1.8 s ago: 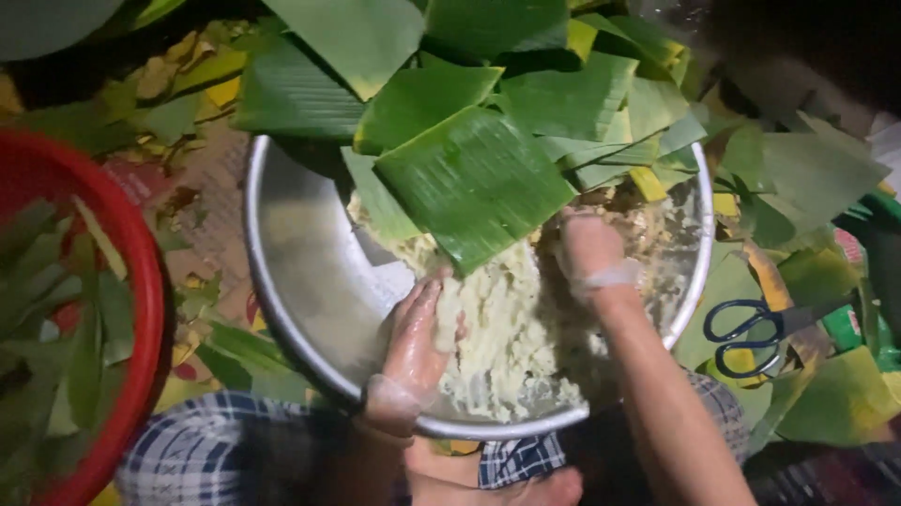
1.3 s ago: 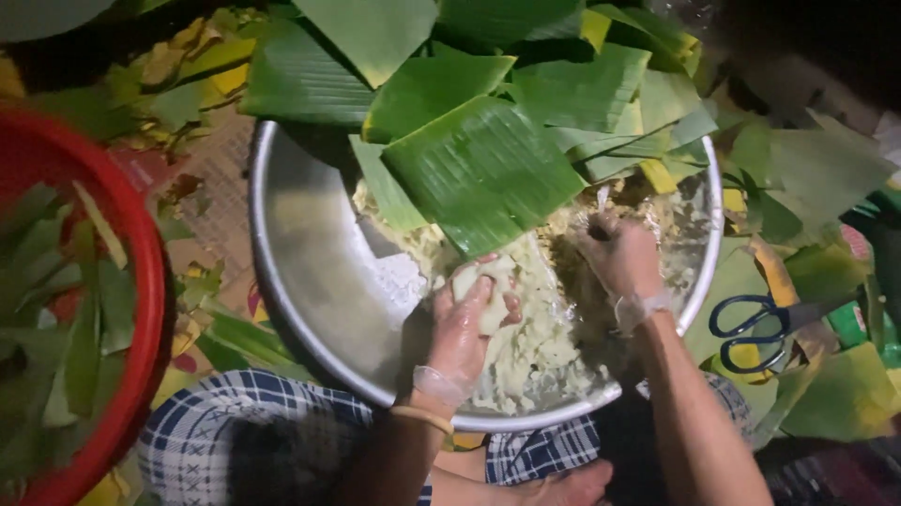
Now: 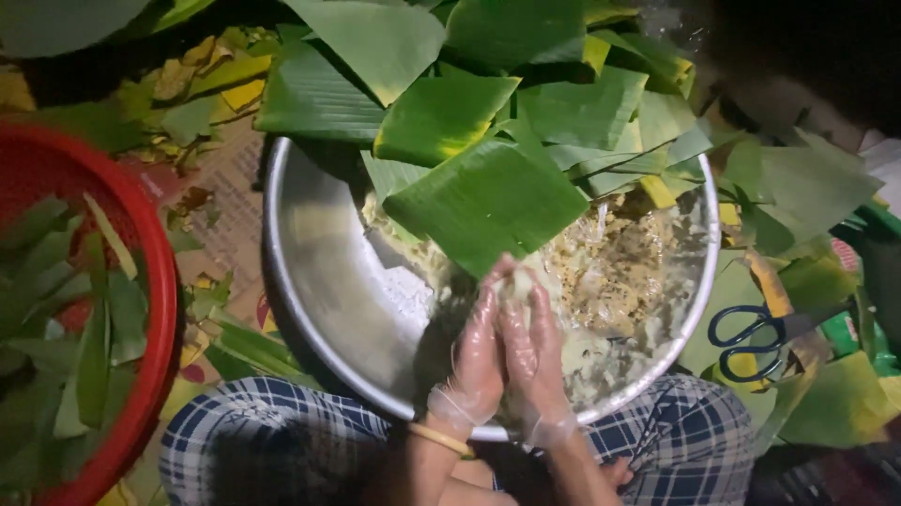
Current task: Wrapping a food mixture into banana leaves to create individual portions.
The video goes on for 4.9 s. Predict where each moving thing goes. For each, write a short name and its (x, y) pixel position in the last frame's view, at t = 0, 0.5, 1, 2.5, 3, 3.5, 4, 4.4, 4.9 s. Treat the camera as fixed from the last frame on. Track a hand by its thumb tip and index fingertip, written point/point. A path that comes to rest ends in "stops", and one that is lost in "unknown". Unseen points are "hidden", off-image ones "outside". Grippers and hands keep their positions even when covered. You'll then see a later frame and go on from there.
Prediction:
large square banana leaf piece: (487, 202) (487, 202) (487, 202) (427, 233) (447, 261) (476, 275) (498, 315) (462, 261) (470, 263)
pale dough portion: (518, 292) (491, 313) (442, 292) (459, 254) (425, 261) (440, 254) (486, 325) (451, 287) (442, 285)
left hand: (492, 293)/(516, 265) (479, 296)/(480, 253) (453, 288)/(443, 259) (363, 269)/(362, 253) (397, 297)/(405, 275) (427, 281)/(445, 262) (440, 342)/(449, 334) (421, 270)/(445, 256) (436, 269)/(450, 258)
right hand: (537, 308)/(546, 262) (515, 333)/(524, 279) (507, 355)/(499, 331) (456, 256)/(453, 223) (426, 275)/(424, 222) (465, 327)/(437, 255) (496, 238)/(492, 220) (459, 328)/(444, 267) (465, 338)/(451, 285)

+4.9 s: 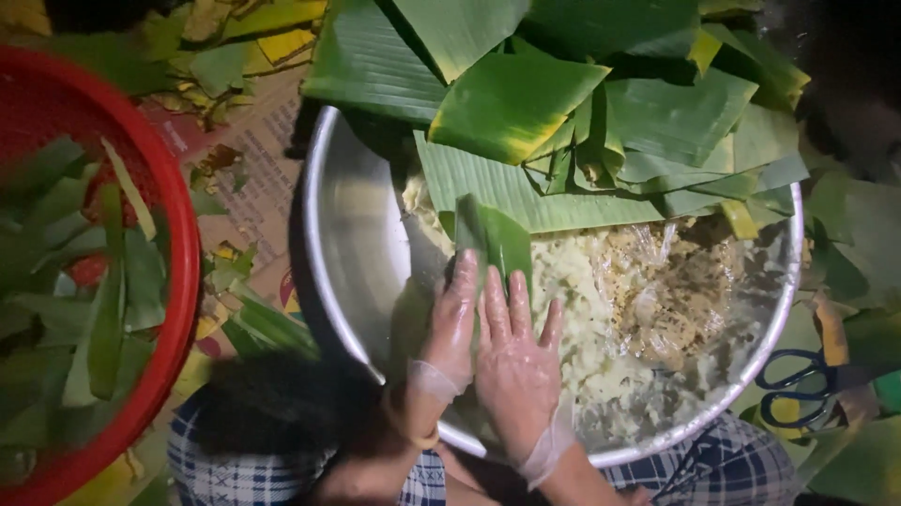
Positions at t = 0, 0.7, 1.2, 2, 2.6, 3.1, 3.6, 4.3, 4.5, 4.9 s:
large square banana leaf piece: (496, 260) (479, 273) (472, 256) (497, 275) (451, 282) (437, 323) hidden hidden hidden hidden
yellow-edged banana leaf piece: (512, 105) (512, 105) (512, 105) (512, 105) (512, 105) (512, 105) (512, 105) (593, 298) (600, 342) (430, 174)
curled banana leaf strip: hidden (563, 239) (669, 283) stops
left hand: (465, 269)/(478, 256) (467, 211)/(469, 220) (441, 269)/(444, 237) (480, 258)/(503, 247) (442, 285)/(456, 280) (415, 293)/(445, 326) (76, 347)/(114, 289) (537, 372)/(521, 333) (474, 321)/(541, 299) (440, 202)/(431, 176)
right hand: (486, 344)/(477, 286) (571, 274)/(579, 255) (509, 346)/(479, 281) (505, 335)/(527, 285) (475, 343)/(481, 296) (465, 362)/(477, 311) (585, 394)/(580, 373) (571, 361)/(556, 334) (597, 365)/(584, 351) (552, 292)/(559, 275)

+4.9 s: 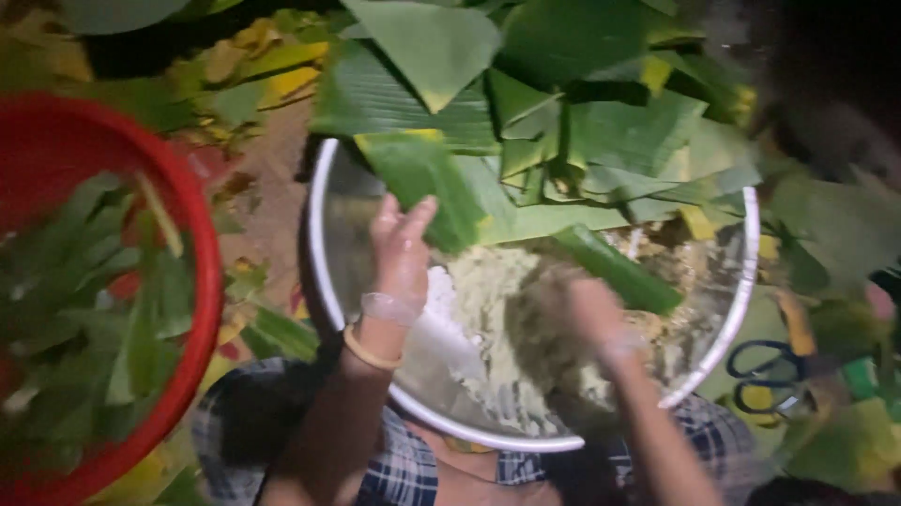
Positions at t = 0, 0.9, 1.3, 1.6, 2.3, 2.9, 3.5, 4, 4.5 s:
yellow-edged banana leaf piece: (422, 186) (515, 212) stops
pale dough portion: hidden hidden (525, 342) (521, 338) (476, 325) (498, 349) (509, 343) (506, 338) (506, 327)
left hand: (434, 211)/(427, 189) (473, 321)/(473, 287) (504, 318)/(514, 294) (520, 318)/(531, 296) (480, 300)/(489, 285) (486, 294)/(528, 295) (520, 329)/(525, 301) (520, 318)/(522, 295) (508, 309)/(511, 283)
right hand: (542, 295)/(549, 279) (498, 414)/(515, 406) (532, 330)/(523, 313) (509, 352)/(513, 341) (537, 403)/(536, 403) (494, 338)/(507, 339) (642, 290)/(631, 292) (622, 278)/(613, 271) (644, 272)/(642, 257)

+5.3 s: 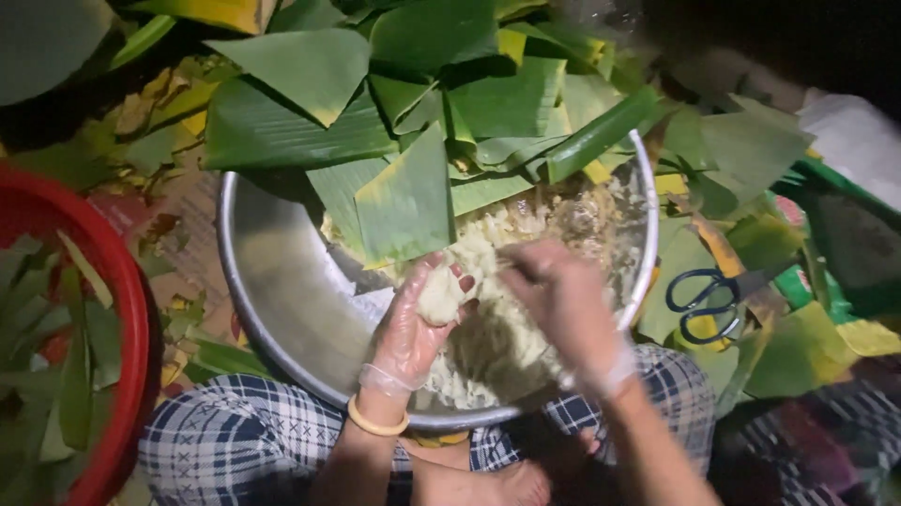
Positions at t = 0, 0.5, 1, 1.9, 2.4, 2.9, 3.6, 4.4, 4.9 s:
triangular banana leaf piece: (303, 69) (303, 69) (303, 69) (303, 69) (303, 69) (303, 69) (333, 50) (407, 212) (428, 231)
pale dough portion: (441, 294) (462, 294) (464, 301) (456, 303) (446, 279) (420, 275) (484, 305) (439, 272) (407, 250)
left hand: (422, 269)/(436, 256) (428, 282)/(437, 270) (449, 274)/(469, 260) (450, 276)/(462, 265) (435, 271)/(447, 245) (409, 263)/(411, 245) (299, 96)/(307, 51) (376, 231)/(384, 217) (397, 239)/(404, 220)
right hand: (495, 282)/(495, 263) (446, 309)/(460, 256) (467, 320)/(461, 275) (465, 318)/(457, 282) (453, 301)/(441, 250) (424, 281)/(420, 267) (492, 289)/(482, 269) (391, 244)/(397, 200) (427, 243)/(471, 175)

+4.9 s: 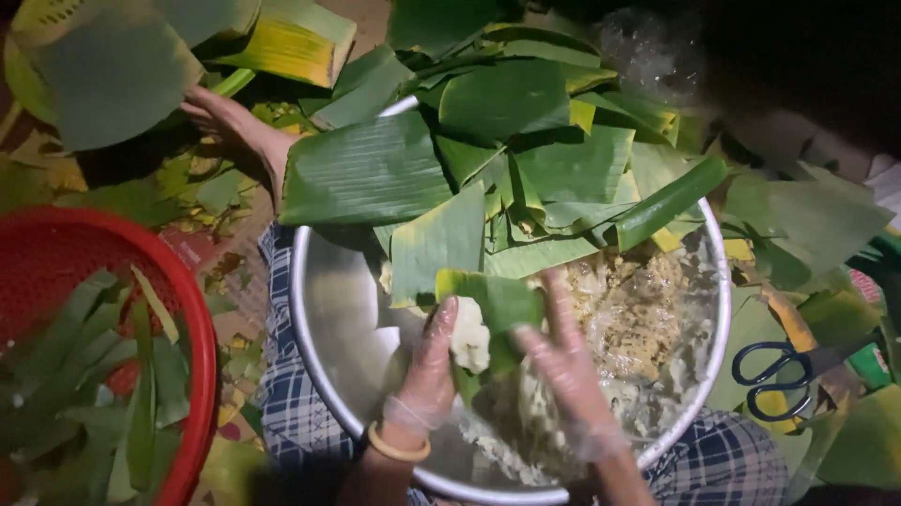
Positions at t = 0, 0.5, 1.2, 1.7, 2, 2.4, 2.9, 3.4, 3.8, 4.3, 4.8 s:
triangular banana leaf piece: (493, 320) (497, 354) (501, 342) (513, 335) (471, 356) (443, 370) hidden hidden hidden hidden hidden
pale dough portion: (469, 335) (477, 345) (489, 348) (498, 350) hidden hidden hidden hidden hidden hidden hidden
left hand: (460, 325)/(465, 302) (497, 342)/(486, 333) (477, 362)/(472, 338) (491, 357)/(484, 319) (455, 332)/(465, 323) (415, 330)/(434, 358) (24, 459)/(12, 429) (441, 360)/(442, 327) (462, 367)/(468, 343) (469, 372)/(480, 346) (485, 358)/(496, 336)
right hand: (499, 342)/(538, 266) (549, 333)/(540, 324) (484, 391)/(483, 339) (497, 381)/(495, 338) (477, 379)/(468, 352) (444, 382)/(442, 342) (519, 330)/(512, 308) (502, 443)/(501, 443) (491, 435)/(498, 439) (534, 405)/(530, 388) (510, 390)/(506, 407)

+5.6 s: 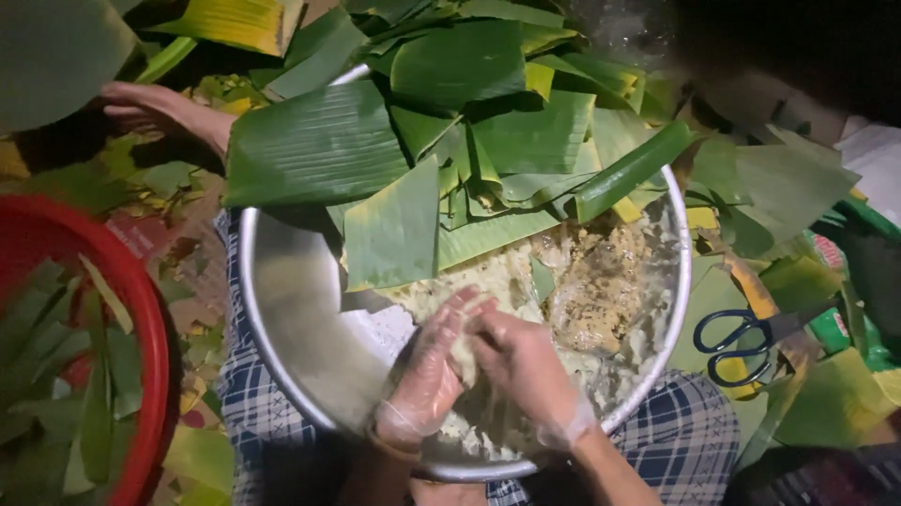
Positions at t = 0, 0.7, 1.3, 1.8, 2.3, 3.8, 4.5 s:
pale dough portion: (463, 351) (440, 340) (445, 336) (460, 339) (453, 339) (464, 329) (448, 329)
left hand: (452, 321)/(469, 288) (441, 324)/(449, 302) (455, 330)/(455, 297) (444, 313)/(453, 296) (447, 322)/(447, 292) (473, 347)/(467, 287) (426, 310)/(448, 294)
right hand: (477, 344)/(470, 338) (705, 333)/(683, 322) (559, 278)/(552, 274) (788, 252)/(792, 219) (562, 274)/(553, 269) (609, 270)/(606, 254) (459, 348)/(450, 318)

